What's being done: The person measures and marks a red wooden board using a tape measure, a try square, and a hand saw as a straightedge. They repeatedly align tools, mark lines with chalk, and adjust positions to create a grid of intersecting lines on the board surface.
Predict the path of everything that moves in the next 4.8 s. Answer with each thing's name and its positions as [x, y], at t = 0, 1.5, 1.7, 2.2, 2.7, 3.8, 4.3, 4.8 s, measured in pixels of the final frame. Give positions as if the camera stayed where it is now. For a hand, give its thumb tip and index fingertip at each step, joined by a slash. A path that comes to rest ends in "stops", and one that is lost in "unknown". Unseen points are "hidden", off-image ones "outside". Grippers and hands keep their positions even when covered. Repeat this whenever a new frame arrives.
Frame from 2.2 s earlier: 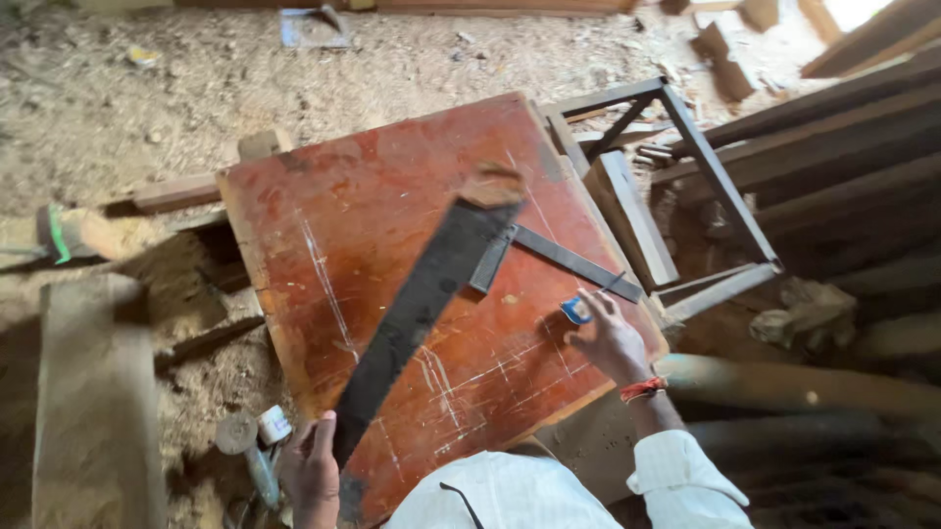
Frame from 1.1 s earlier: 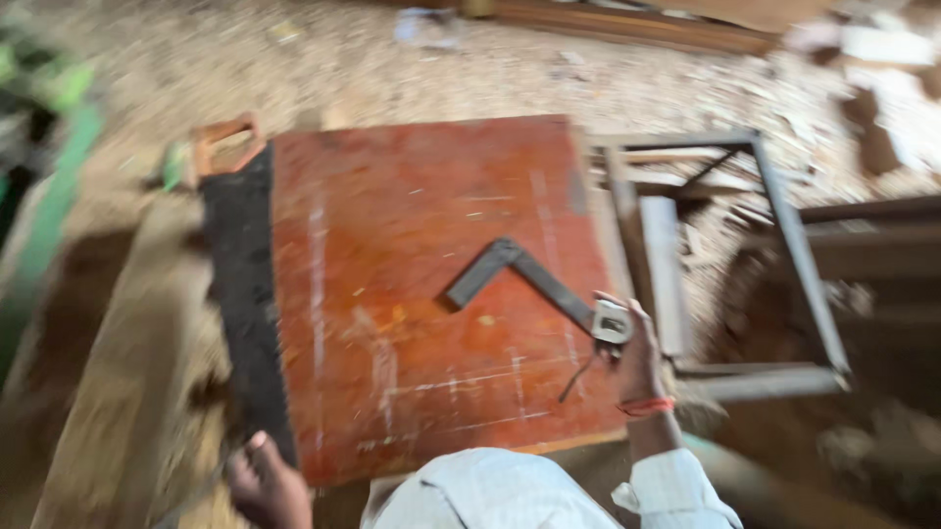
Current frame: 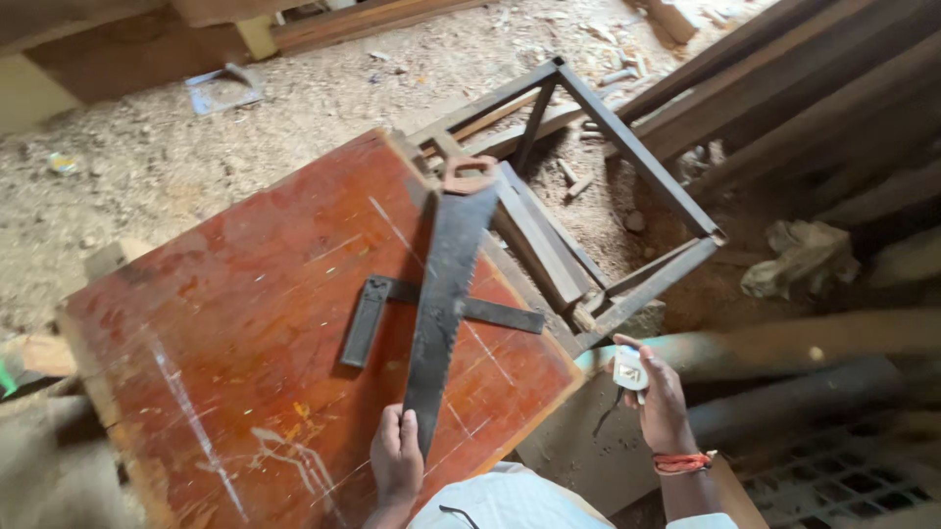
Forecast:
hand saw with wooden handle: [447, 287] [447, 373] stops
white and blue tape measure: [629, 369] [248, 493] outside outside outside outside outside outside
small white chalk piece: hidden hidden [202, 372] [163, 346] [207, 466] [380, 344] [362, 399] hidden
left hand: [408, 411]/[412, 410] [256, 511]/[225, 467] outside/[206, 515] outside outside outside outside outside/[224, 470]
right hand: [648, 351]/[619, 341] [271, 453]/[287, 451] [227, 394]/[205, 370] [195, 355]/[173, 351] [242, 476]/[230, 458] [370, 346]/[395, 346] [371, 401]/[367, 398] [259, 524]/[265, 514]

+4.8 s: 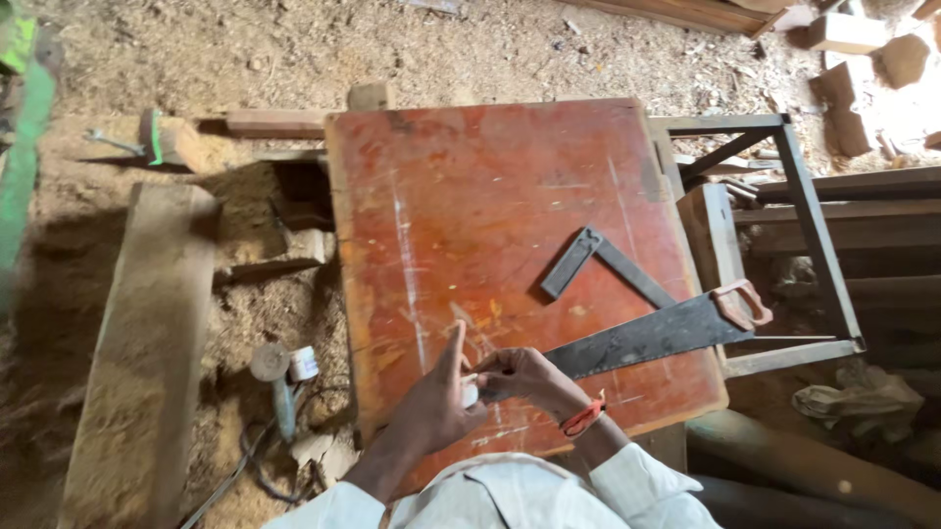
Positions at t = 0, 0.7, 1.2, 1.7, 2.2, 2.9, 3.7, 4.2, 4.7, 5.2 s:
white and blue tape measure: [469, 391] [418, 273] [357, 186] stops
small white chalk piece: hidden hidden hidden hidden hidden [561, 182] [605, 157] [561, 161] [511, 166] [506, 169]
left hand: [479, 407]/[452, 324] [436, 274]/[432, 266] [373, 192]/[363, 187] [373, 188]/[365, 183] [379, 191]/[372, 187] [372, 196]/[364, 190] stops
right hand: [479, 382]/[472, 377] [569, 232]/[569, 236] [601, 154]/[604, 153] [597, 154]/[599, 151] [616, 150]/[615, 154] [572, 181]/[564, 179] [607, 161]/[606, 151] [603, 156]/[603, 150] [514, 173]/[514, 164] [510, 171]/[513, 170]

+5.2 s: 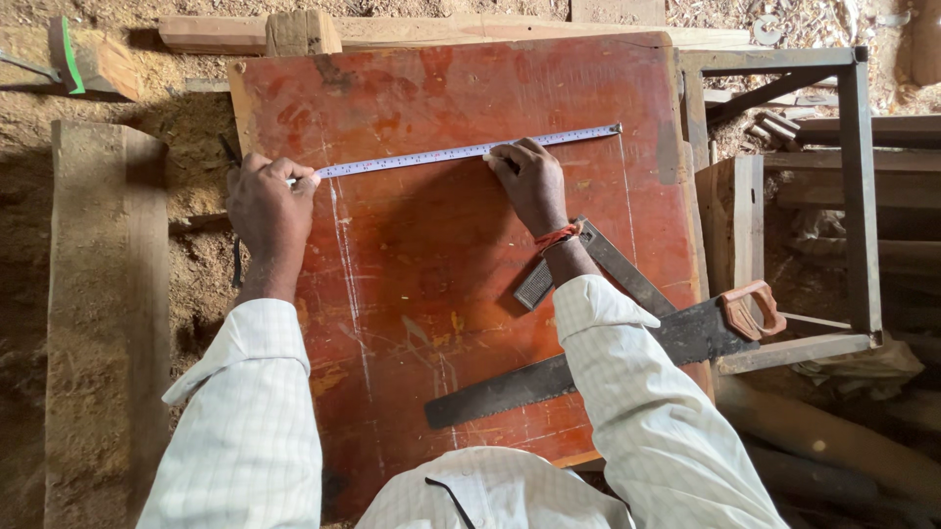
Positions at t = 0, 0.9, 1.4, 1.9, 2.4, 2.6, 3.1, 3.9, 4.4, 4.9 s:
hand saw with wooden handle: [665, 339] [665, 339] [665, 339] [665, 339] [665, 339] [665, 339] [613, 333] [667, 334] stops
white and blue tape measure: [293, 181] [289, 178] [301, 299] [386, 396] [393, 401] stops
metal try square: [595, 245] [595, 245] [595, 245] [587, 250] [586, 216] [564, 210] [516, 154] [455, 90] [451, 83] [451, 78]
small white chalk piece: [487, 156] [562, 138] [635, 236] [641, 257] [638, 259] [636, 259] [632, 261] [583, 236] [510, 157] [487, 149]
left hand: [315, 182]/[302, 176] [309, 181]/[295, 175] [327, 291]/[324, 295] [402, 399]/[401, 363] [530, 317]/[497, 257] [518, 225]/[505, 185] [453, 136]/[442, 126] [437, 50]/[416, 4] [429, 35]/outside [432, 30]/outside
right hand: [491, 159]/[495, 155] [565, 148]/[566, 142] [643, 240]/[639, 223] [591, 274]/[601, 234] [593, 242]/[606, 216] [576, 222]/[592, 202] [600, 288]/[627, 252] [585, 247]/[590, 235] [520, 165]/[521, 150] [495, 157]/[496, 147]

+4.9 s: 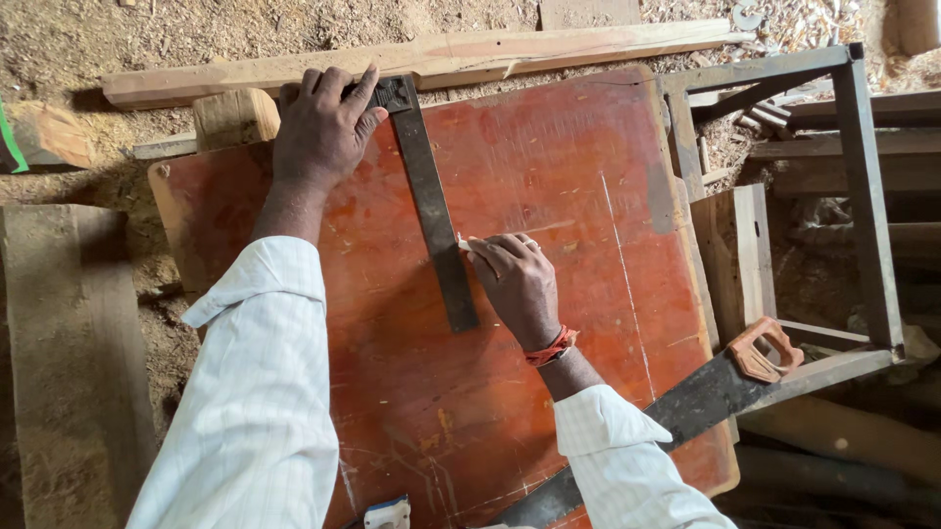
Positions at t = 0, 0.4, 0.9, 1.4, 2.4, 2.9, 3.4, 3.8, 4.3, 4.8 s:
white and blue tape measure: [387, 516] [387, 516] [387, 516] [387, 516] [387, 516] [387, 516] [387, 516] [387, 516] [407, 508] [410, 475]
metal try square: [418, 165] [420, 162] [416, 156] [397, 169] [411, 296] [423, 304] [441, 330] [522, 414] [516, 421] [516, 421]
small white chalk piece: [463, 245] [464, 246] [449, 194] [621, 395] [573, 397] hidden hidden hidden [601, 433] [567, 494]
left hand: [391, 114]/[376, 68] [392, 116]/[377, 73] [389, 114]/[376, 71] [344, 92]/[321, 87] [355, 328]/[353, 343] [389, 342]/[337, 323] [413, 370]/[368, 353] [485, 456]/[450, 448] outside/[385, 518] [415, 518]/[400, 473]
right hand: [473, 253]/[473, 241] [472, 255]/[470, 246] [454, 200]/[458, 198] [634, 399]/[629, 394] [564, 409]/[570, 381] [551, 292]/[566, 259] [573, 294]/[582, 261] [638, 378]/[654, 355] [599, 448]/[596, 414] [569, 500]/[571, 488]

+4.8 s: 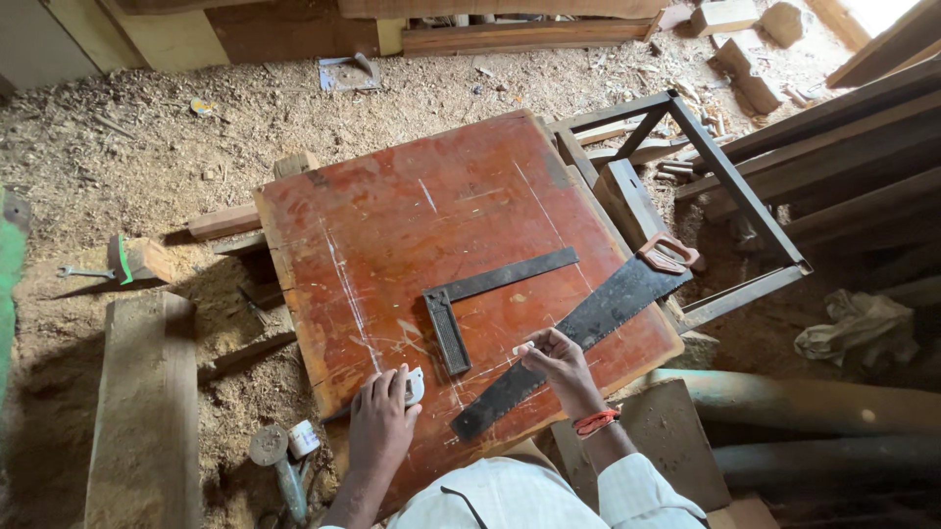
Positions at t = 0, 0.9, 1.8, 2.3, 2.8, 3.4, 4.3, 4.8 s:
white and blue tape measure: [412, 386] [413, 391] [414, 391] [415, 386] [448, 402] [429, 416] [378, 283] [379, 264]
small white chalk piece: [523, 348] [480, 380] [487, 369] [496, 369] hidden hidden hidden hidden
left hand: [418, 411]/[402, 365] [418, 414]/[402, 365] [420, 413]/[403, 366] [428, 403]/[402, 367] [440, 424]/[442, 371] [440, 410]/[437, 403] [393, 266]/[389, 267] [394, 242]/[390, 242]
right hand: [524, 349]/[526, 346] [481, 381]/[490, 379] [485, 377]/[482, 368] [498, 361]/[488, 362] [455, 399]/[456, 395] [466, 396]/[484, 386] [513, 219]/[514, 215] [519, 208]/[518, 196]

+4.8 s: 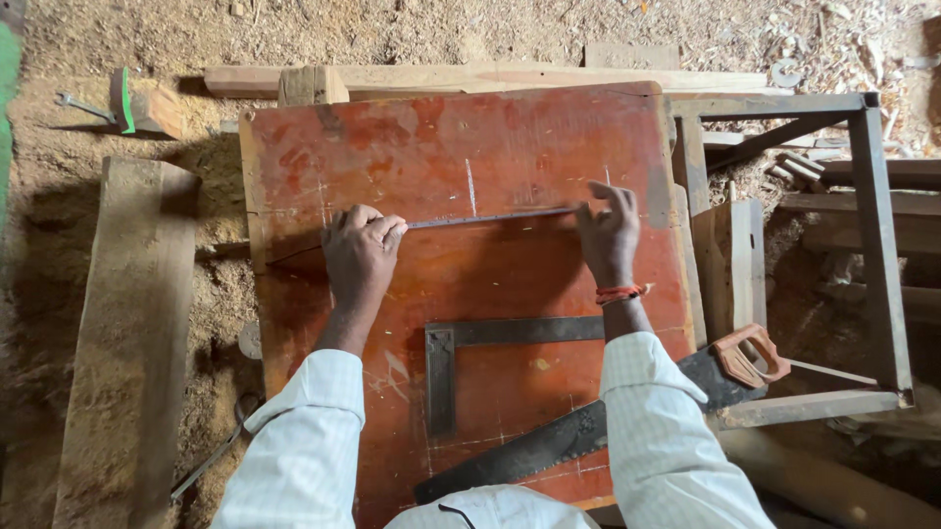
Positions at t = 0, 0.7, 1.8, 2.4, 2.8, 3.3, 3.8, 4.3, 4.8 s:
white and blue tape measure: [385, 232] [395, 215] [365, 215] [362, 216] [353, 215] [345, 215] stops
small white chalk piece: hidden [579, 223] [569, 227] [567, 228] hidden hidden hidden [581, 204] [557, 197]
left hand: [404, 226]/[399, 225] [414, 210]/[409, 209] [383, 212]/[385, 207] [378, 211]/[381, 207] [366, 214]/[372, 203] [364, 211]/[367, 204] stops
right hand: [585, 208]/[592, 191] [583, 225]/[581, 222] [565, 228]/[565, 221] [566, 229]/[564, 222] [565, 229]/[563, 222] [564, 230]/[563, 221] [572, 236]/[568, 226] [591, 216]/[591, 208] [560, 201]/[559, 194]

